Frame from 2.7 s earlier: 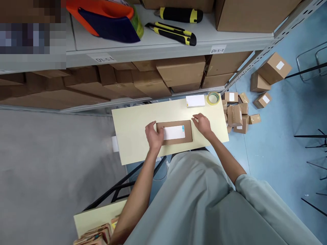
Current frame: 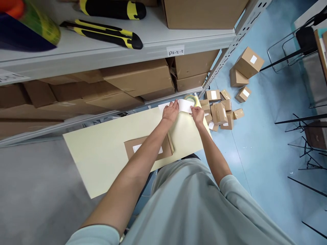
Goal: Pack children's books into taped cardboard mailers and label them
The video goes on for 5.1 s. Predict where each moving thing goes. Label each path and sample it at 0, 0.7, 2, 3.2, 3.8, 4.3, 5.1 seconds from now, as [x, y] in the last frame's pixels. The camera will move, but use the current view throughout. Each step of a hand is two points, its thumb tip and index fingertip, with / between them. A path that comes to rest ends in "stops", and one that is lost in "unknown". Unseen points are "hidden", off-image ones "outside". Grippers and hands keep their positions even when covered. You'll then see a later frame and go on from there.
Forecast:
white adhesive label: [185, 106] [197, 113] [152, 165] [136, 168] [136, 175] [137, 197] [146, 191]
left hand: [175, 109]/[180, 102] [177, 110]/[180, 103] [160, 176]/[163, 167] [147, 189]/[150, 186] [147, 197]/[150, 194] [150, 198]/[154, 198] [133, 197]/[135, 197]
right hand: [191, 106]/[191, 110] [204, 112]/[203, 118] [168, 167]/[166, 162] [155, 176]/[158, 163] [158, 180]/[160, 167] [154, 192]/[155, 187] [165, 173]/[168, 171]

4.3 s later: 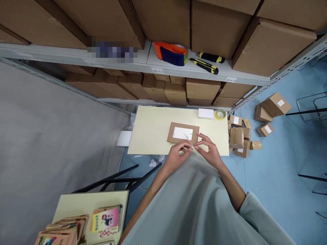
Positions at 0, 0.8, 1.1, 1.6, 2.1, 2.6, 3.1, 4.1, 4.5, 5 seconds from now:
white adhesive label: [190, 140] [193, 142] [201, 139] [219, 128] [199, 127] [186, 130] [193, 136] [195, 135] [197, 135] [198, 136]
label backing paper: hidden [186, 139] [181, 141] [138, 124] [113, 116] hidden hidden hidden hidden hidden
left hand: [192, 148]/[192, 150] [179, 145]/[178, 148] [169, 139]/[169, 142] [140, 127]/[140, 126] [147, 122]/[136, 115] [175, 128]/[178, 130] [189, 143]/[187, 145] stops
right hand: [194, 147]/[194, 146] [204, 139]/[203, 141] [212, 135]/[212, 137] [221, 131]/[220, 133] [204, 132]/[204, 135] [198, 137]/[198, 136] [201, 128]/[203, 123] [203, 127]/[203, 124] [205, 127]/[204, 124] [207, 128]/[206, 125]

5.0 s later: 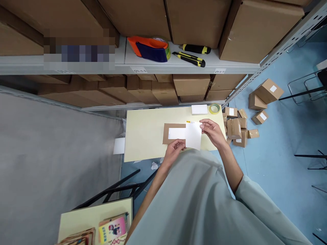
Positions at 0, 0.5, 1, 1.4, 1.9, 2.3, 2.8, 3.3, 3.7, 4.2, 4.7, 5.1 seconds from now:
white adhesive label: [193, 135] [194, 136] [192, 136] [190, 134] [187, 138] [184, 135] [187, 135] [188, 134] [188, 138] [179, 135] [176, 134] [176, 133]
left hand: [185, 144]/[185, 146] [188, 145]/[185, 147] [185, 146]/[182, 148] [181, 144]/[180, 145] [171, 138]/[174, 139] [174, 137]/[169, 136] [175, 139]/[173, 139] [178, 142]/[178, 141] [182, 144]/[179, 143] [184, 143]/[183, 144] [187, 139]/[187, 141] [184, 137]/[185, 139]
right hand: [200, 126]/[200, 122] [201, 127]/[201, 124] [201, 126]/[202, 126] [199, 125]/[200, 125] [200, 132]/[201, 133] [198, 136]/[198, 135] [200, 133]/[200, 133] [198, 129]/[200, 129] [194, 131]/[195, 129] [180, 126]/[176, 123] [170, 127]/[167, 125] [168, 127]/[166, 125]

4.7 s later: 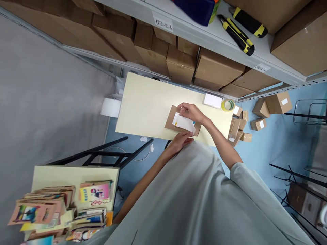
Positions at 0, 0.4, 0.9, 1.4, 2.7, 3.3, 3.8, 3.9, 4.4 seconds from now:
left hand: [194, 133]/[193, 134] [191, 129]/[190, 130] [192, 128]/[191, 130] [191, 128]/[191, 130] [186, 124]/[189, 130] stops

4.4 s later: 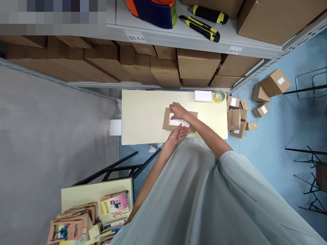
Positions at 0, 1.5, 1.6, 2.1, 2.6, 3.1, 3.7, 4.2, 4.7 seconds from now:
left hand: [182, 124]/[185, 126] [179, 122]/[185, 128] [179, 122]/[185, 128] [175, 122]/[185, 128] [157, 136]/[168, 139] [160, 128]/[160, 126] [166, 126]/[165, 128] [166, 126]/[164, 126] [166, 125]/[162, 119]
right hand: [172, 118]/[171, 112] [189, 124]/[187, 111] [190, 120]/[187, 111] [178, 124]/[179, 110] [186, 114]/[184, 105] [183, 122]/[186, 111] [178, 112]/[182, 103] [188, 124]/[192, 114] [186, 133]/[191, 125]

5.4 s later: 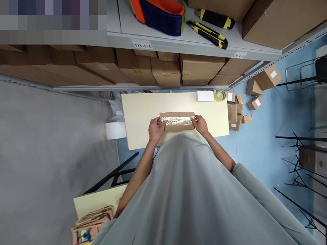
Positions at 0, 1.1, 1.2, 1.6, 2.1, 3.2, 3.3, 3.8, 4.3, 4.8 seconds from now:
left hand: [166, 121]/[161, 118] [175, 119]/[162, 117] [174, 120]/[162, 117] [169, 123]/[160, 118] [171, 135]/[165, 125] [181, 129]/[179, 117] [179, 126]/[176, 114] [177, 130]/[175, 118] [174, 125]/[174, 116] [173, 118]/[174, 113]
right hand: [191, 118]/[193, 117] [182, 117]/[193, 109] [182, 117]/[193, 109] [181, 117]/[194, 109] [189, 133]/[195, 121] [182, 128]/[179, 119] [182, 127]/[181, 117] [181, 129]/[179, 120] [178, 125]/[180, 117] [179, 121]/[184, 112]

